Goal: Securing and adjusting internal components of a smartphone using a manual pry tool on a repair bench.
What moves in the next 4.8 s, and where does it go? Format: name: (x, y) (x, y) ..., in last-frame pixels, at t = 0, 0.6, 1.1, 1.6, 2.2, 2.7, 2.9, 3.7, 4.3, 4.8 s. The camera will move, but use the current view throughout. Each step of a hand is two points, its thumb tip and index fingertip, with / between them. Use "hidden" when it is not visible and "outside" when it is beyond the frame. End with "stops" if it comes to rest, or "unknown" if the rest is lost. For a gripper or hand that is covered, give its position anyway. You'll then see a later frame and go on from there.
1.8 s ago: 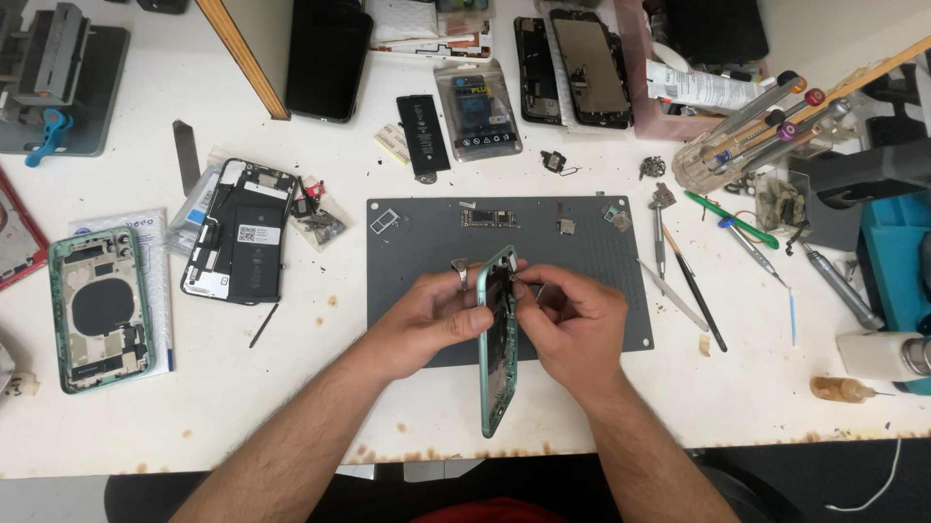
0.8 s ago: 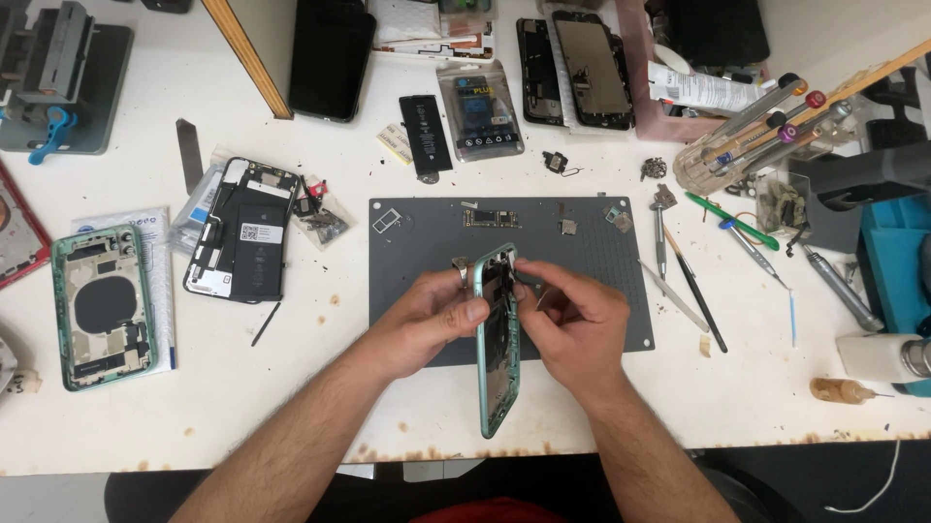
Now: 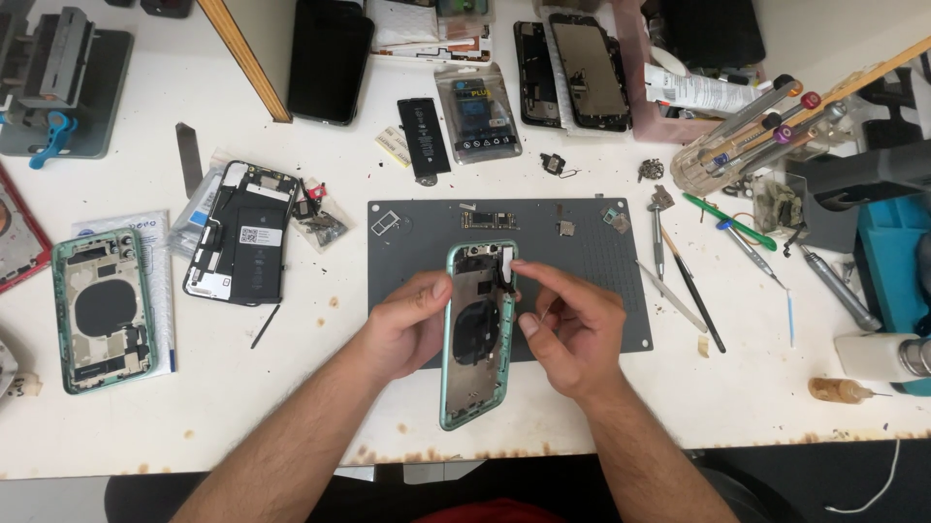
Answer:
mint green phone housing: (479, 333) (461, 309) (471, 312) stops
flat metal pry tool: (550, 307) (597, 254) (574, 283) (562, 290) (556, 303) (561, 289) (564, 283) (569, 286) (569, 294) (595, 287)
left hand: (459, 274)/(493, 305) (427, 237)/(495, 248) (511, 296)/(513, 288) (500, 290)/(507, 280) (493, 288)/(500, 273) (492, 281)/(502, 275) (497, 277)/(507, 285) (514, 275)/(514, 292) (500, 278)/(495, 288) (435, 254)/(498, 255)
right hand: (522, 313)/(519, 267) (585, 265)/(567, 236) (538, 280)/(549, 268) (528, 281)/(537, 271) (523, 283)/(531, 279) (527, 279)/(534, 271) (529, 280)/(535, 269) (534, 283)/(536, 271) (542, 278)/(542, 270) (588, 270)/(553, 268)

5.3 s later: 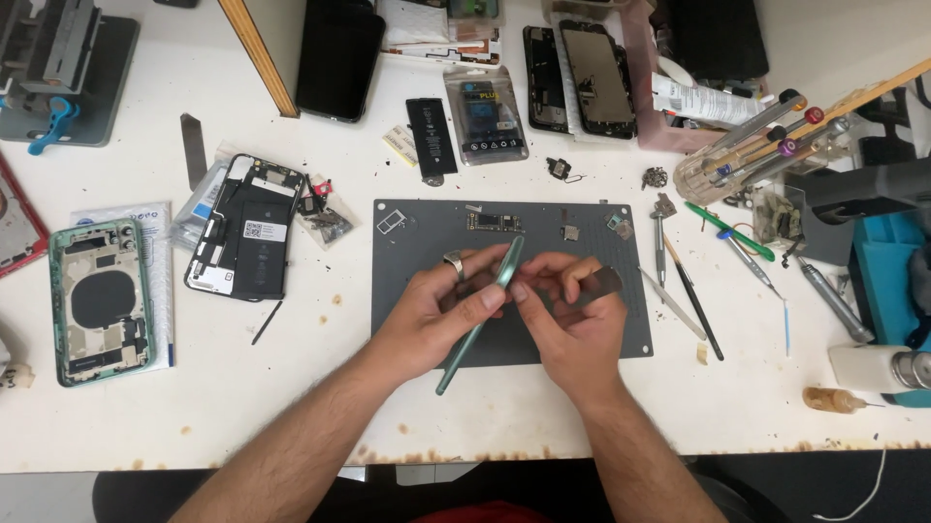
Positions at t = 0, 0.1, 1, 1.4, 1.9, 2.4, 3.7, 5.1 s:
left hand: (500, 294)/(509, 253) (502, 299)/(504, 252) (498, 295)/(511, 254) (497, 293)/(514, 254) (484, 283)/(515, 253) (488, 295)/(515, 258) (474, 284)/(513, 290) (490, 251)/(476, 310)

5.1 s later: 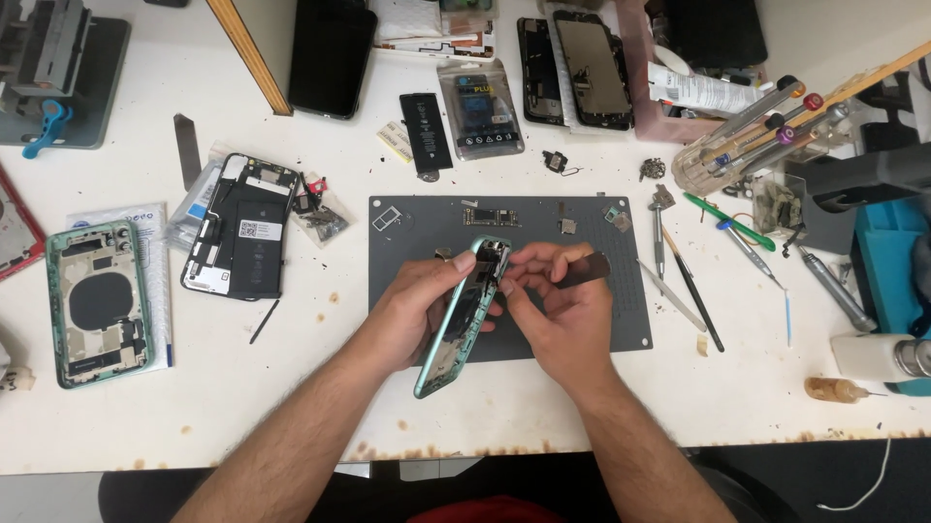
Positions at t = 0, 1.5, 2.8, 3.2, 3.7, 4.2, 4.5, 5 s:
mint green phone housing: (463, 317) (469, 320) (463, 312) (463, 312) (456, 299) (462, 311) stops
flat metal pry tool: (576, 272) (567, 288) (568, 290) (571, 288) (603, 271) (583, 286) (566, 283) (558, 284)
left hand: (484, 247)/(471, 306) (483, 249)/(498, 310) (457, 238)/(502, 269) (454, 238)/(500, 267) (442, 225)/(497, 255) (503, 297)/(510, 285) (508, 285)/(508, 279) (504, 279)/(501, 275)
right hand: (505, 283)/(550, 282) (512, 283)/(544, 300) (509, 282)/(545, 299) (509, 283)/(544, 297) (597, 266)/(568, 281) (551, 272)/(541, 261) (525, 279)/(528, 254) (517, 285)/(522, 258)

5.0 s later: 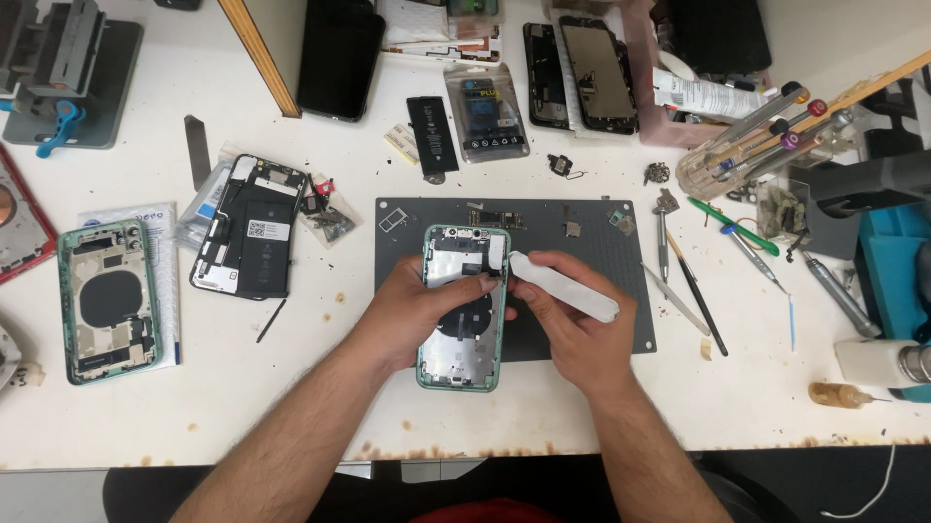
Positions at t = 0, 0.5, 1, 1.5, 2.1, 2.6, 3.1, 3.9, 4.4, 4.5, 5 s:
mint green phone housing: (464, 308) (463, 307) (464, 305) (464, 305) (461, 309) (458, 305) (460, 312) (471, 244) (482, 280) (483, 284) (472, 284)
flat metal pry tool: (564, 286) (555, 295) (553, 298) (553, 296) (554, 286) (571, 282) (575, 281) hidden hidden hidden (557, 259)
left hand: (512, 281)/(508, 277) (510, 281)/(507, 274) (500, 281)/(496, 273) (495, 282)/(494, 269) (510, 283)/(507, 276) (491, 269)/(492, 273) (442, 250)/(499, 258) (391, 209)/(472, 229) (447, 259)/(505, 271) (450, 264)/(508, 273) (436, 263)/(491, 260)
right hand: (523, 287)/(529, 260) (514, 291)/(518, 264) (513, 294)/(515, 269) (512, 294)/(512, 269) (512, 287)/(514, 265) (530, 277)/(533, 257) (549, 255)/(537, 245) (559, 240)/(555, 224) (552, 250)/(561, 232) (549, 252)/(558, 233) (577, 246)/(575, 234)

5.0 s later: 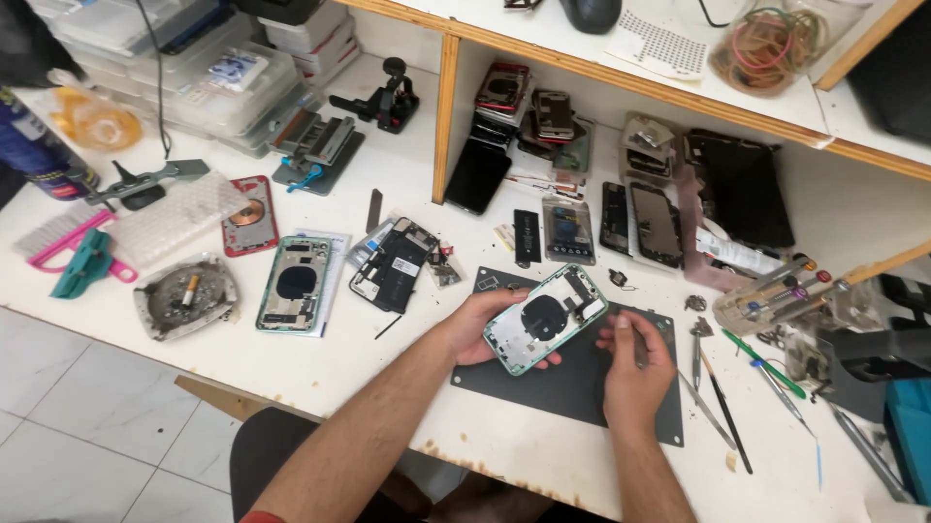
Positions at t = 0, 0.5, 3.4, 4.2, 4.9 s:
mint green phone housing: (545, 320) (520, 272) outside (544, 296) (535, 328)
flat metal pry tool: (607, 325) (621, 344) (604, 320) (619, 316) (626, 302)
left hand: (526, 297)/(561, 308) (490, 245)/(541, 261) outside (516, 249)/(572, 279) (566, 304)/(560, 304)
right hand: (624, 318)/(623, 312) (599, 333)/(604, 319) (563, 332)/(588, 312) (615, 308)/(618, 285) (608, 293)/(613, 271)

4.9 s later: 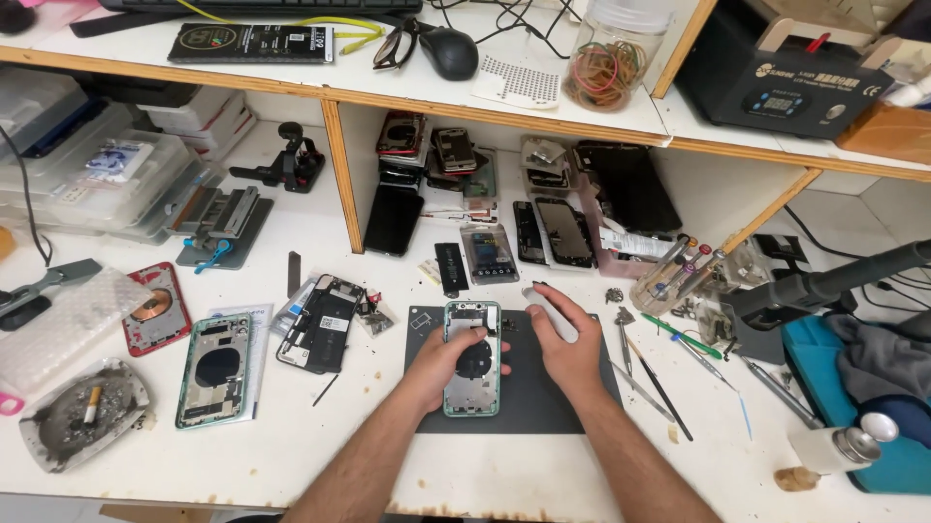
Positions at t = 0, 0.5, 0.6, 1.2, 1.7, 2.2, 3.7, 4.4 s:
mint green phone housing: (471, 359) (477, 355) (477, 356) (475, 354) (474, 353) (475, 354) (463, 349) (497, 348)
flat metal pry tool: (551, 312) (555, 332) (553, 332) (547, 333) (550, 331) (551, 332) (530, 342) (548, 342)
left hand: (493, 329)/(492, 328) (493, 327)/(487, 325) (495, 330)/(501, 330) (512, 331)/(511, 328) (502, 330)/(503, 329) (512, 336)/(511, 330) (428, 305)/(457, 309) (457, 310)/(487, 320)
right hand: (534, 308)/(534, 286) (529, 322)/(525, 316) (524, 325)/(520, 320) (522, 323)/(516, 317) (531, 319)/(522, 313) (529, 319)/(523, 313) (505, 332)/(504, 315) (514, 334)/(520, 308)

